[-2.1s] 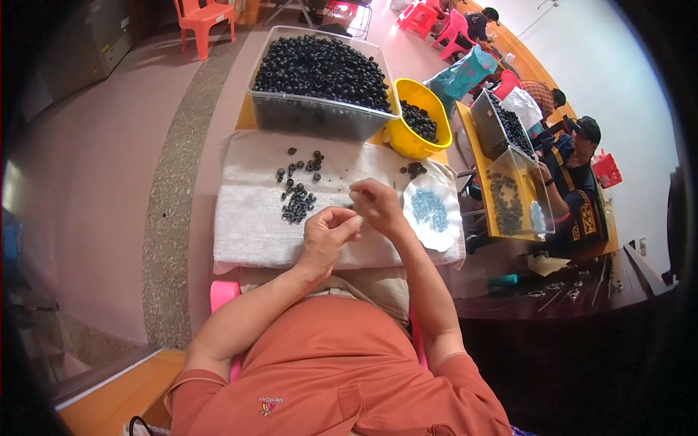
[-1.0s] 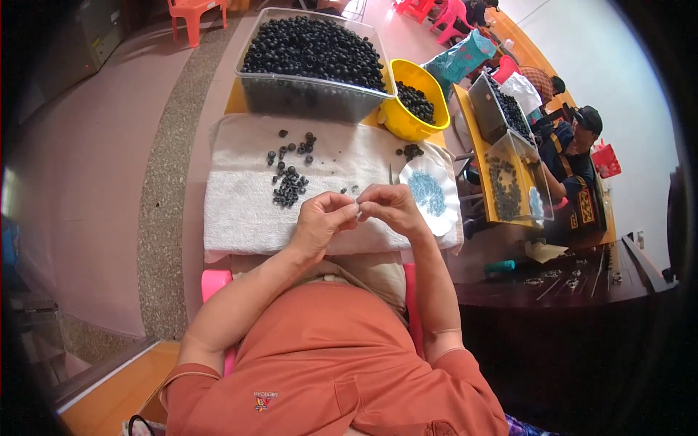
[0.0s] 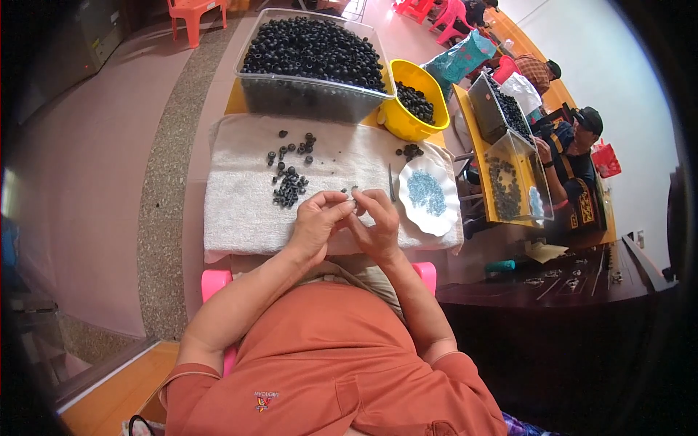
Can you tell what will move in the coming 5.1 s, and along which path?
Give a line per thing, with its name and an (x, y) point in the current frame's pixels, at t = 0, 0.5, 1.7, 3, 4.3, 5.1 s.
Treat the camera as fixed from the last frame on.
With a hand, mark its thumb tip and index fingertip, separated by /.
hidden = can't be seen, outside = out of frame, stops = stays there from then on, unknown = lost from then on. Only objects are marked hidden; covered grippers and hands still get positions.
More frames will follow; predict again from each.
small black plastic cap: (354, 204) (350, 205) (353, 203) (417, 132) hidden hidden
small black plastic cap: hidden hidden hidden hidden (324, 163) (343, 190)
right hand: (350, 213)/(355, 192) (348, 218)/(349, 197) (350, 212)/(357, 197) (410, 135)/(420, 128) (322, 168)/(321, 160) (349, 187)/(345, 182)

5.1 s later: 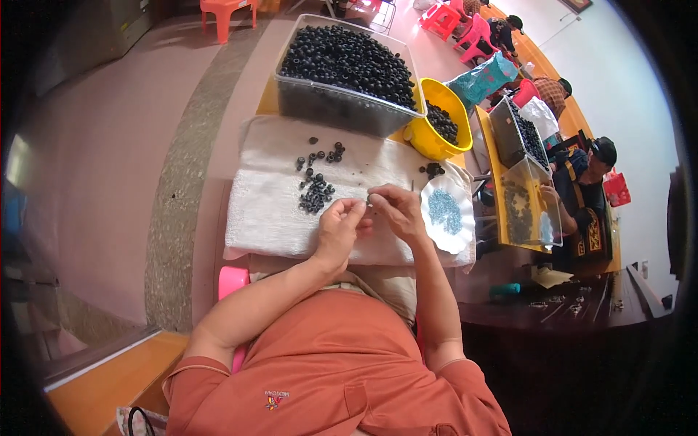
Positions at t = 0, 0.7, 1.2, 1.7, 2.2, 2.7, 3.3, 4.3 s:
small black plastic cap: (368, 202) (371, 208) (374, 214) (379, 216) (376, 214) (374, 216) (372, 212) hidden
left hand: (363, 204)/(363, 205) (367, 210)/(366, 206) (369, 212)/(368, 209) (373, 216)/(372, 212) (374, 215)/(371, 211) (369, 214)/(367, 210) (367, 210)/(364, 208) unknown
right hand: (373, 199)/(369, 194) (375, 211)/(369, 205) (374, 222)/(372, 212) (380, 222)/(374, 214) (379, 223)/(377, 212) (370, 224)/(373, 209) (441, 223)/(440, 218) (436, 225)/(437, 218)

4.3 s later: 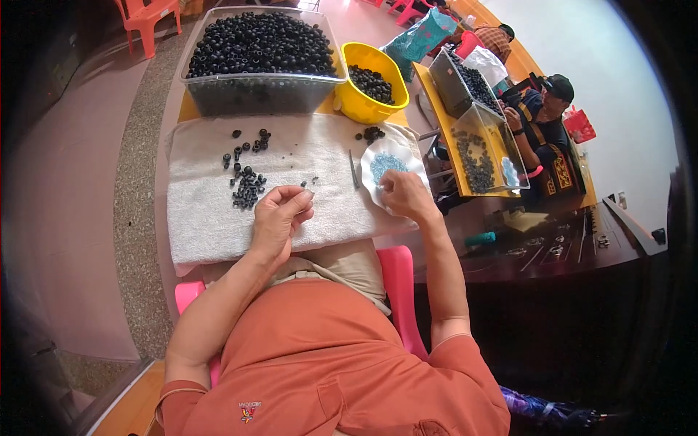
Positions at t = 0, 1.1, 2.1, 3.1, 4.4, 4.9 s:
small black plastic cap: hidden (312, 196) (322, 201) (329, 208) stops
tiny light blue ring: hidden hidden (364, 192) (331, 208) stops
right hand: (386, 191)/(385, 184) (390, 194)/(395, 192) (367, 198)/(368, 189) (335, 212)/(330, 202) stops

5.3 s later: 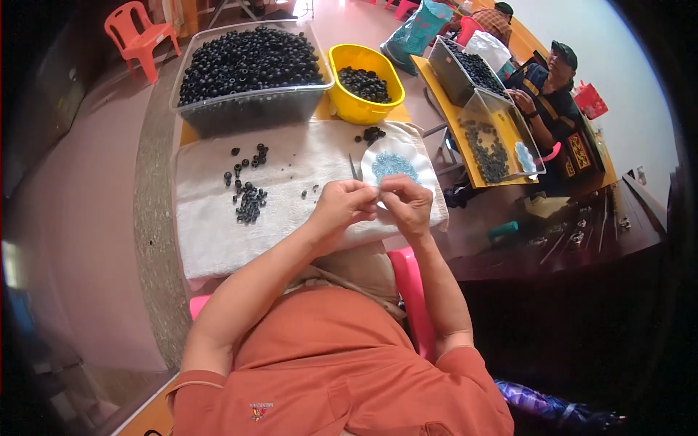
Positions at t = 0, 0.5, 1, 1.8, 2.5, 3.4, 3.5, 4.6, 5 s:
small black plastic cap: (378, 194) (396, 182) (399, 182) (400, 183) (400, 183) (402, 181) (402, 182) (397, 186) (377, 190)
left hand: (373, 189)/(377, 194) (394, 177)/(394, 184) (397, 177)/(398, 185) (402, 180)/(398, 184) (401, 180)/(397, 184) (402, 182)/(398, 179) (402, 182)/(398, 178) (397, 189)/(394, 189) (375, 190)/(378, 186)
right hand: (383, 193)/(382, 187) (398, 187)/(399, 181) (405, 187)/(402, 182) (407, 183)/(406, 176) (406, 184)/(405, 174) (407, 179)/(405, 173) (408, 179)/(405, 173) (404, 185)/(400, 181) (383, 191)/(380, 186)

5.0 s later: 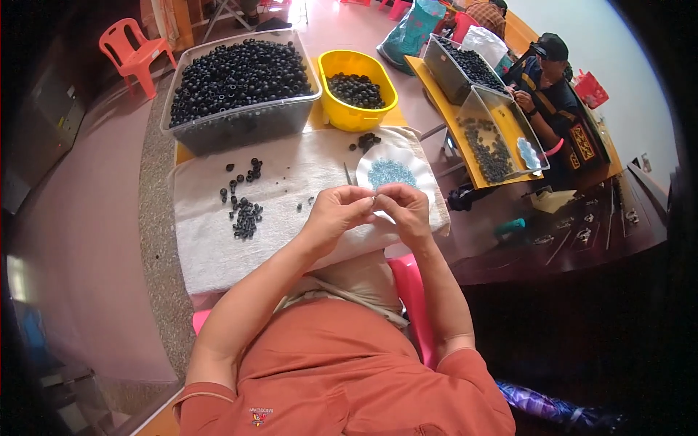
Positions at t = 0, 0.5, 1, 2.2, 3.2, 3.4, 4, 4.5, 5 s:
small black plastic cap: (373, 198) (360, 205) (349, 212) hidden hidden hidden hidden hidden hidden
left hand: (370, 199)/(374, 195) (357, 207)/(358, 204) (346, 215)/(345, 211) (305, 231)/(304, 228) (296, 239)/(294, 238) stops
right hand: (379, 199)/(376, 194) (364, 210)/(362, 205) (353, 216)/(349, 213) (312, 217)/(310, 214) (318, 191)/(312, 184) (304, 202)/(299, 192) (311, 202)/(302, 196) (320, 210)/(317, 204) (330, 215)/(314, 208)

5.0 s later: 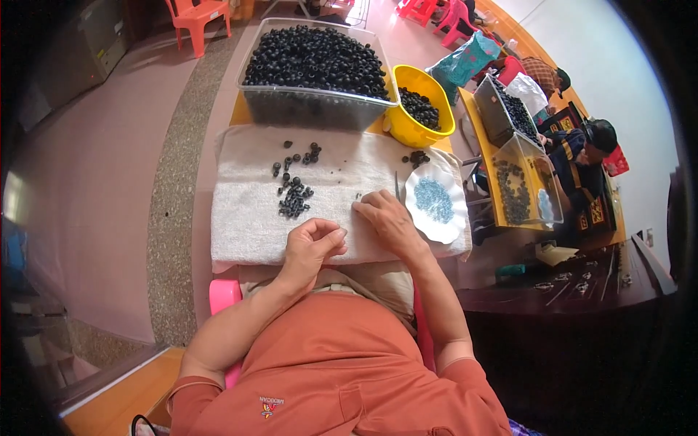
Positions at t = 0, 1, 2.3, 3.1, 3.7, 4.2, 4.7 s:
small black plastic cap: hidden hidden (348, 227) (347, 224) (364, 210) hidden hidden
right hand: (372, 216)/(359, 206) (373, 219)/(368, 212) (353, 223)/(347, 227) (344, 229)/(351, 215) (362, 219)/(368, 205) (434, 119)/(441, 116) (328, 195)/(326, 182)

